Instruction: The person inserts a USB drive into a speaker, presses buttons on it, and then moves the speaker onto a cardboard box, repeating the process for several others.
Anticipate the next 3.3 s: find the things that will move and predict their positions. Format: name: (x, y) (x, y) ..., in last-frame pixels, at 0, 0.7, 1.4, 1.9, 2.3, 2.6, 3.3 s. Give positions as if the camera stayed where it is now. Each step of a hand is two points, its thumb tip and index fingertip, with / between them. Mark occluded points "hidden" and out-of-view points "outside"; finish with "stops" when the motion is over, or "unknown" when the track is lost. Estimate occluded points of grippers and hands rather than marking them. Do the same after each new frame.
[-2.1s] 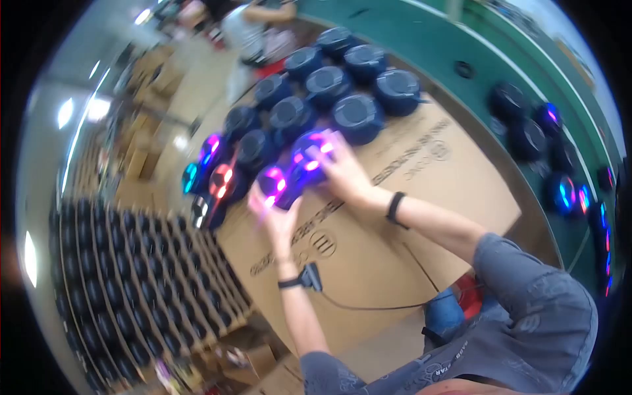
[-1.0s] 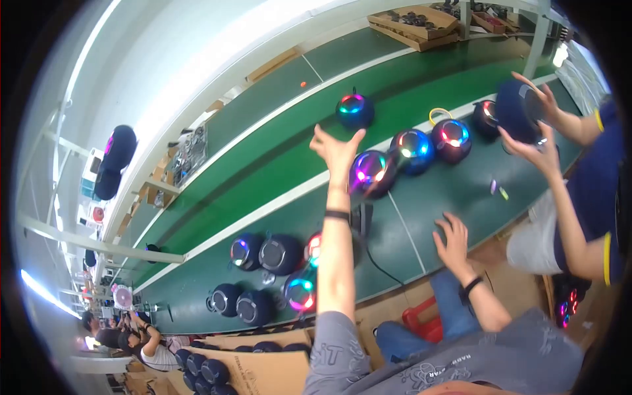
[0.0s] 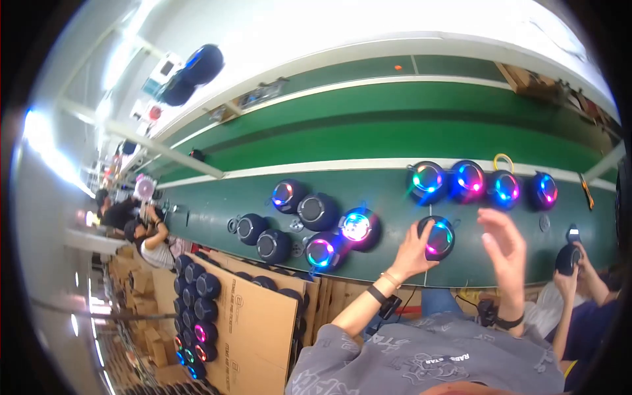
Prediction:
round navy speaker, unlit: (178, 89) (181, 85) (431, 67) (579, 180) (566, 184) (564, 191) (564, 191)
round navy LED speaker: (203, 64) (197, 64) (549, 89) (589, 197) (582, 199) (582, 206) (582, 206)
left hand: (434, 262)/(432, 219) (198, 91)/(165, 83) (441, 111)/(390, 32) (580, 197)/(581, 167) (564, 202)/(569, 173) (585, 240)/(586, 222) (444, 257)/(419, 225)
right hand: (484, 238)/(482, 216) (186, 95)/(193, 56) (515, 102)/(574, 87) (584, 189)/(597, 201) (573, 198)/(589, 202) (578, 222)/(582, 220) (406, 303)/(407, 304)

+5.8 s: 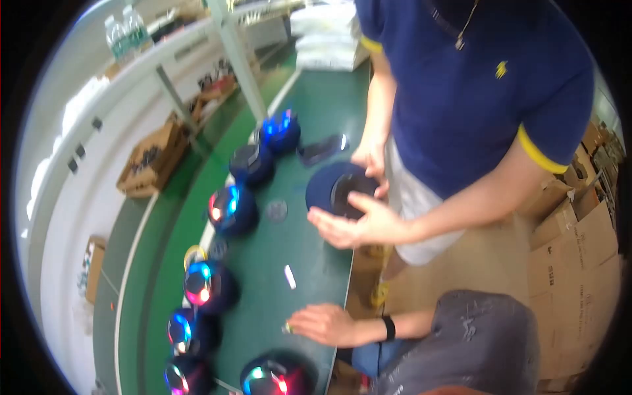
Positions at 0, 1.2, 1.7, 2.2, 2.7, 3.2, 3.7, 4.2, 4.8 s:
round navy LED speaker: hidden (275, 387) (275, 389) (270, 392) (272, 392) (274, 392) (276, 392) (280, 394) outside
green USB drive: hidden (322, 221) (285, 364) (264, 381) (268, 382) (272, 381) (275, 380) (282, 381) (284, 382)

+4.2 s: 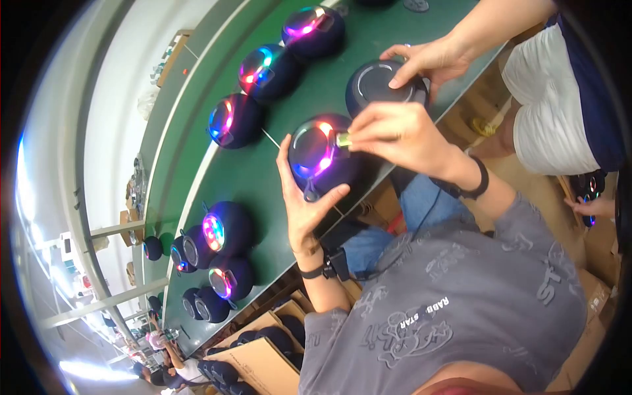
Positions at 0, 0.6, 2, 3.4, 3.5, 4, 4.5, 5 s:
round navy LED speaker: (329, 156) (327, 172) (330, 176) (261, 191) stops
round navy speaker, unlit: (386, 94) (386, 94) (386, 94) (371, 112) stops
green USB drive: (344, 139) (345, 138) (350, 154) (265, 166) stops
left hand: (352, 185)/(290, 136) (344, 201)/(292, 153) (355, 198)/(285, 163) (391, 141)/(323, 107) (392, 140)/(325, 107) (394, 140)/(330, 107) stops
right hand: (359, 148)/(354, 140) (356, 146)/(349, 133) (352, 169)/(348, 153) (367, 94)/(346, 77) (366, 97)/(345, 78) stops

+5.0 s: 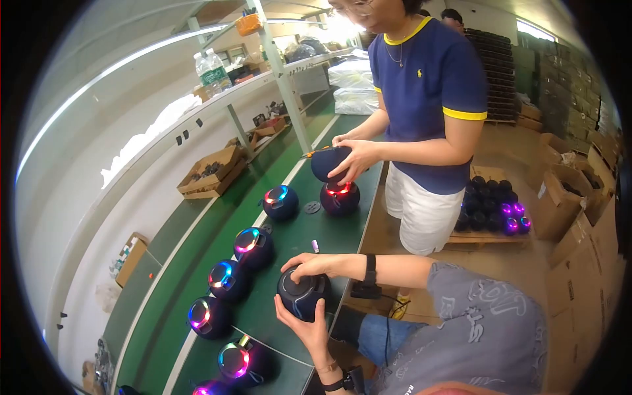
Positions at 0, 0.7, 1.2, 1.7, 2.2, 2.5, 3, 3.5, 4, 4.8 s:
round navy speaker, unlit: (303, 292) (302, 291) (300, 290) (310, 244) stops
round navy LED speaker: (254, 247) (254, 247) (254, 247) (254, 247) (254, 243) (236, 234) (293, 330) (286, 327) (285, 326) (298, 315)
pink USB drive: (315, 246) (315, 246) (315, 246) (315, 246) (318, 250) (318, 250) (357, 285) (298, 310) (286, 311) (313, 315)
left hand: (320, 300)/(276, 295) (331, 299)/(285, 292) (323, 302)/(281, 297) (291, 320)/(271, 289) (273, 254)/(245, 227) (261, 236)/(213, 224) (316, 331)/(264, 321) (310, 329)/(261, 321) (309, 327)/(260, 320) (322, 330)/(269, 303)
right hand: (294, 283)/(281, 274) (317, 280)/(294, 271) (306, 279)/(291, 268) (324, 280)/(311, 307) (317, 281)/(304, 305) (317, 290)/(304, 307) (354, 301)/(342, 293) (308, 307)/(301, 302) (291, 312)/(286, 309) (309, 311)/(297, 295)

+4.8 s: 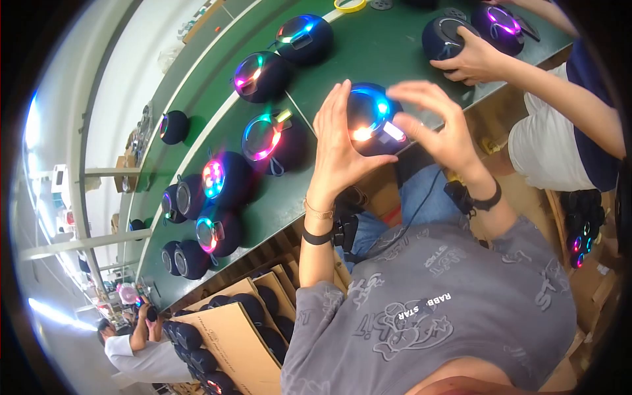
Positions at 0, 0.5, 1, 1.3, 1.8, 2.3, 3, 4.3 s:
round navy LED speaker: (275, 142) (275, 142) (283, 151) (286, 149) (289, 148) (288, 153) (289, 152) (288, 148)
round navy LED speaker: (373, 118) (359, 118) (356, 106) (367, 103) stops
green USB drive: (283, 116) (283, 116) (308, 146) (307, 163) (310, 163) (316, 159) (314, 158) (310, 162)
pink USB drive: (393, 131) (381, 135) (386, 128) stops
left hand: (390, 156)/(344, 84) (364, 154)/(308, 110) (298, 169)/(247, 132) (267, 163)/(251, 140) (272, 149)/(258, 134) (276, 148)/(258, 135) (275, 147)/(258, 134) (271, 148)/(258, 134)
right hand: (392, 126)/(389, 95) (354, 107)/(348, 80) (352, 133)/(360, 61) (364, 92)/(361, 64) (360, 90)/(355, 71) stops

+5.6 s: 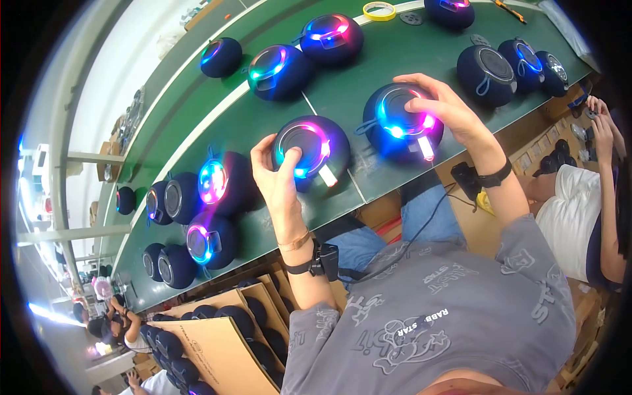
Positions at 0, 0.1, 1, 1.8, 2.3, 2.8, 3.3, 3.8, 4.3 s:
round navy LED speaker: (311, 154) (311, 154) (311, 153) (318, 158) (287, 157) (282, 161) (282, 161) (277, 163) (307, 117)
round navy LED speaker: (403, 122) (402, 122) (403, 123) (394, 97) (394, 97) (402, 92) (381, 135) outside outside
green USB drive: (327, 176) (328, 176) (325, 175) (343, 171) (395, 160) (426, 131) (447, 112) (447, 112) hidden
pink USB drive: (426, 148) (425, 148) (425, 148) (420, 113) (420, 113) (432, 98) (454, 96) (429, 121) hidden
left hand: (297, 147)/(277, 133) (297, 147)/(275, 133) (303, 139)/(277, 129) (346, 188)/(280, 138) (320, 172)/(245, 153) (418, 118)/(387, 62) (411, 150)/(337, 118) outside outside
right hand: (409, 105)/(395, 84) (407, 104)/(394, 82) (419, 102)/(397, 84) (362, 155)/(364, 124) (407, 169)/(409, 155) (427, 116)/(430, 98) (461, 107)/(461, 97) (293, 166)/(269, 120) (319, 125)/(301, 91)

